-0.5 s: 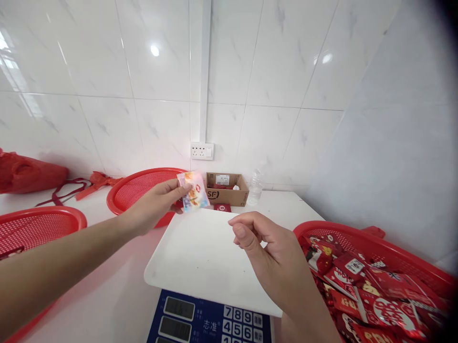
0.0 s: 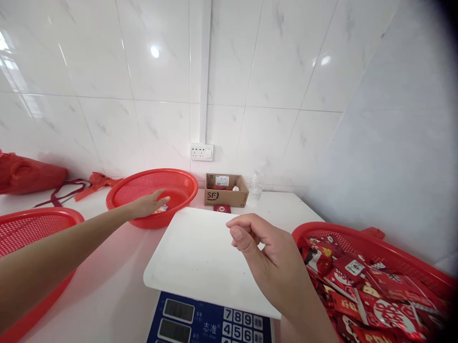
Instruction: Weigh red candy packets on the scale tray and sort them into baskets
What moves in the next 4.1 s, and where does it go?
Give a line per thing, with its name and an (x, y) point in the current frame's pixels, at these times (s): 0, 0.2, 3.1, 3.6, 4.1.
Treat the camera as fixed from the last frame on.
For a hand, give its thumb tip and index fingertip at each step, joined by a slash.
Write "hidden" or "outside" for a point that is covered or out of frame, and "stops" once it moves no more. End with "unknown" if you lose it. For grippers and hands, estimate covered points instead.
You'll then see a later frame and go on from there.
right hand: (232, 224)/(228, 238) (228, 226)/(225, 238) (310, 280)/(311, 277) unknown

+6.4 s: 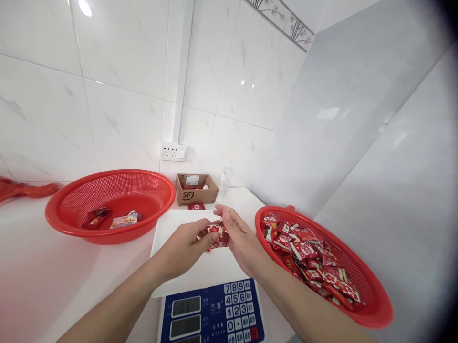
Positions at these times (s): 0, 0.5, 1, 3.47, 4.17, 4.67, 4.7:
red and white patterned candy packet: (217, 234) (204, 223) (207, 232) (213, 262) stops
pink and gold candy packet: (229, 228) (224, 226) (224, 241) stops
left hand: (221, 231)/(219, 241) (209, 217)/(209, 221) (211, 226)/(206, 234) (210, 260)/(219, 249) (211, 262)/(220, 246) (213, 267)/(219, 249) (213, 267)/(219, 249)
right hand: (224, 211)/(215, 209) (226, 222)/(226, 208) (226, 234)/(221, 222) (270, 256)/(262, 250) (271, 248)/(262, 243) (278, 255)/(270, 254) (278, 254)/(271, 253)

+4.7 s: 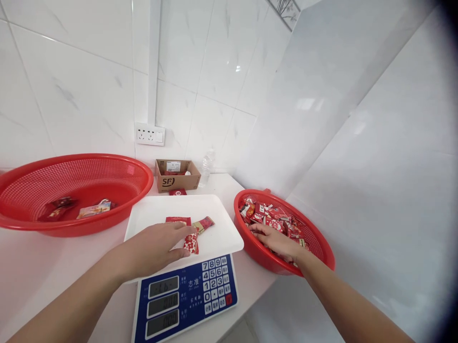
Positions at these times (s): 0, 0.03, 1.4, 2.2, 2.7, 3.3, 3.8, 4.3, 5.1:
slim maroon candy packet: hidden hidden (186, 224) (170, 245) stops
red candy packet with round logo: hidden hidden (221, 230) (193, 212) (197, 219) (190, 224) (209, 238) (205, 235) (197, 228)
left hand: (190, 249)/(197, 232) (190, 249)/(197, 232) (183, 222)/(183, 221) (194, 218)/(185, 231) (200, 233)/(199, 243) (190, 213)/(176, 226) (171, 193)/(169, 204) (172, 195)/(172, 205) unknown
right hand: (252, 233)/(245, 232) (253, 232)/(246, 232) (210, 215)/(205, 209) (199, 210)/(195, 202) (204, 209)/(204, 225) (188, 227)/(189, 233) (208, 234)/(213, 240) (173, 259)/(168, 233) unknown

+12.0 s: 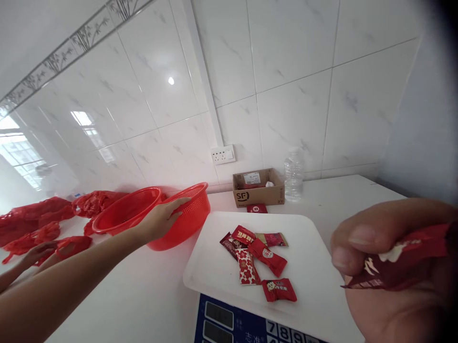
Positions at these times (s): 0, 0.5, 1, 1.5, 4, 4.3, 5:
red plastic basket: (179, 217) (183, 206) stops
handful of red candy packets: hidden hidden hidden (265, 261) hidden (251, 225) (188, 216)
left hand: (180, 210)/(189, 197) (194, 222)/(200, 211) (217, 218)/(219, 205) (264, 280)/(264, 234) unknown

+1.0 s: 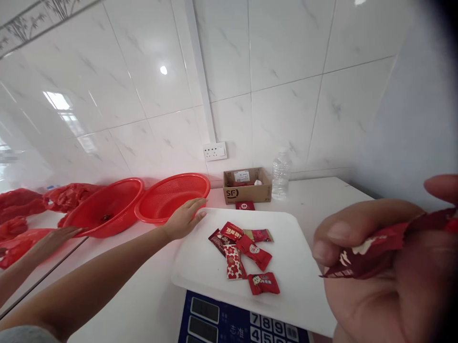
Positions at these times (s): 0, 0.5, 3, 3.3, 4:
handful of red candy packets: hidden (249, 254) hidden (238, 220) (176, 212)
left hand: (205, 214)/(208, 202) (248, 272)/(250, 230) unknown

